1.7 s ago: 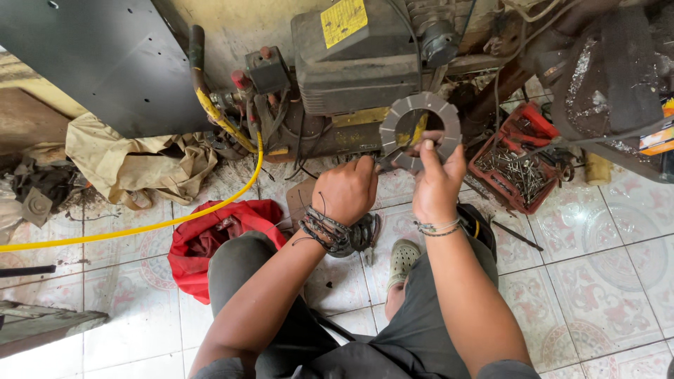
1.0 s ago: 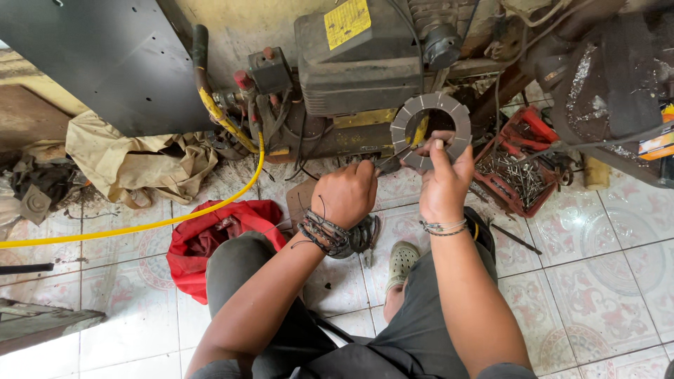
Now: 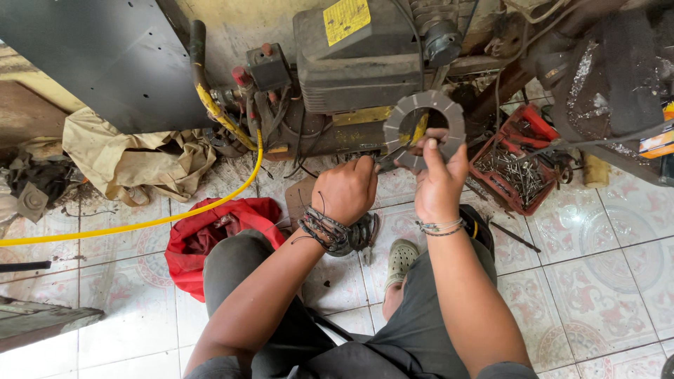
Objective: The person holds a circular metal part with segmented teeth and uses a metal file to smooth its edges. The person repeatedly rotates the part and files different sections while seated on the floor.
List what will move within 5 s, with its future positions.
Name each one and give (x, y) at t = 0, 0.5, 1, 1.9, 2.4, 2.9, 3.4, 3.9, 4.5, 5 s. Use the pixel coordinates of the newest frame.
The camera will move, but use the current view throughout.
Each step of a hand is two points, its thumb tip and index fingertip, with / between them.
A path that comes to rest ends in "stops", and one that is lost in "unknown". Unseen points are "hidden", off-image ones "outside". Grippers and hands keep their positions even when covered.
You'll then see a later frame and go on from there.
segmented metal ring disc: (424, 131) (427, 131) (410, 137) (437, 129) (430, 130) (421, 134) (435, 129) (416, 136) (432, 130) (463, 124)
long thin metal file: (383, 158) (384, 157) (384, 158) (386, 158) (385, 157) (387, 158) (387, 157) (387, 157) (386, 159) (362, 152)
left hand: (377, 170)/(368, 172) (375, 169)/(368, 173) (378, 168)/(369, 173) (378, 170)/(370, 172) (376, 167)/(371, 169) (379, 170)/(371, 172) (379, 172)/(370, 174) (379, 172)/(369, 174) (377, 172)/(369, 177) (361, 159)/(355, 170)
right hand: (432, 140)/(434, 132) (435, 140)/(435, 130) (420, 144)/(421, 134) (445, 138)/(445, 130) (439, 140)/(439, 132) (426, 145)/(430, 136) (443, 139)/(444, 130) (426, 145)/(428, 137) (439, 141)/(441, 131) (469, 137)/(472, 128)

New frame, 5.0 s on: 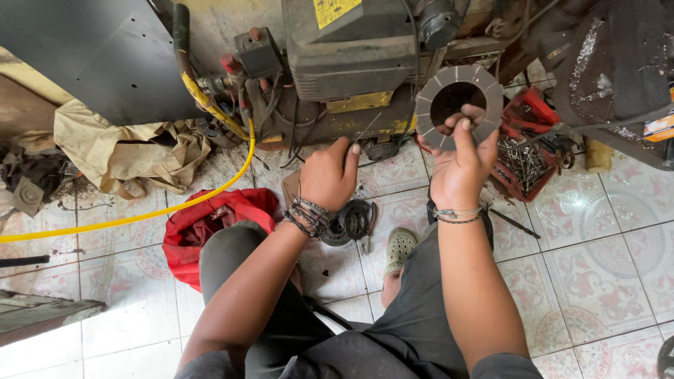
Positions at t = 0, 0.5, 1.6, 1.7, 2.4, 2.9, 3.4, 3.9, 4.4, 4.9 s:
segmented metal ring disc: (459, 108) (391, 138) (287, 79) (302, 84) (325, 92) (320, 90) (325, 91) (305, 76) (285, 71) (268, 70)
long thin metal file: (356, 140) (333, 152) (384, 128) (385, 124) (393, 136) (388, 122) (380, 123) (354, 124) (347, 124) (343, 139)
left hand: (355, 147)/(349, 159) (360, 144)/(366, 152) (268, 106)/(275, 109) (280, 109)/(288, 113) (299, 112)/(307, 110) (299, 109)/(304, 117) (302, 109)/(308, 118) (296, 108)/(301, 113) (281, 104)/(286, 109) (267, 101)/(273, 110)
right hand: (465, 122)/(468, 112) (407, 139)/(401, 124) (422, 151)/(416, 150) (426, 148)/(418, 148) (426, 148)/(416, 142) (421, 150)/(411, 145) (418, 150)/(408, 144) (383, 163)/(372, 146) (377, 169)/(361, 142) (374, 170)/(357, 144)

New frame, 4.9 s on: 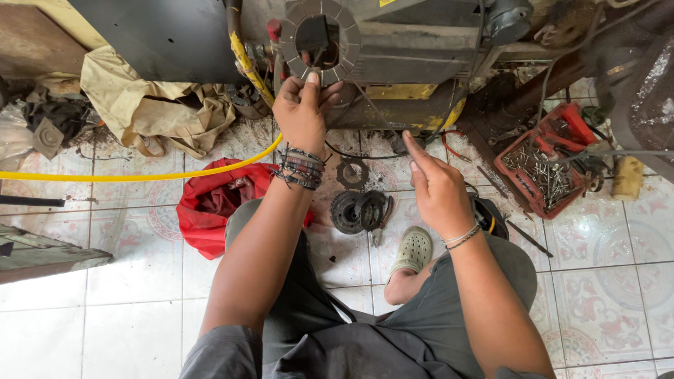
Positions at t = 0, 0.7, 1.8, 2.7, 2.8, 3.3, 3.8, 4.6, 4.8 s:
segmented metal ring disc: (320, 42) (332, 48) (306, 43) (348, 45) (354, 44) (347, 49) (313, 42) (305, 43) (306, 42)
long thin metal file: (390, 126) (393, 118) (392, 141) (414, 107) (407, 123) (401, 119) (388, 123) (389, 130) (405, 119)
left hand: (314, 75)/(318, 86) (323, 80)/(326, 89) (301, 72)/(300, 91) (333, 80)/(339, 76) (336, 78)/(341, 83) (337, 80)/(332, 95) (308, 71)/(305, 89) (299, 73)/(304, 80) (301, 73)/(303, 82)
right hand: (416, 163)/(404, 133) (414, 159)/(399, 129) (426, 177)/(412, 149) (440, 159)/(433, 137) (432, 157)/(424, 137) (425, 164)/(421, 131) (424, 171)/(408, 135) (432, 180)/(410, 142) (442, 171)/(425, 135)

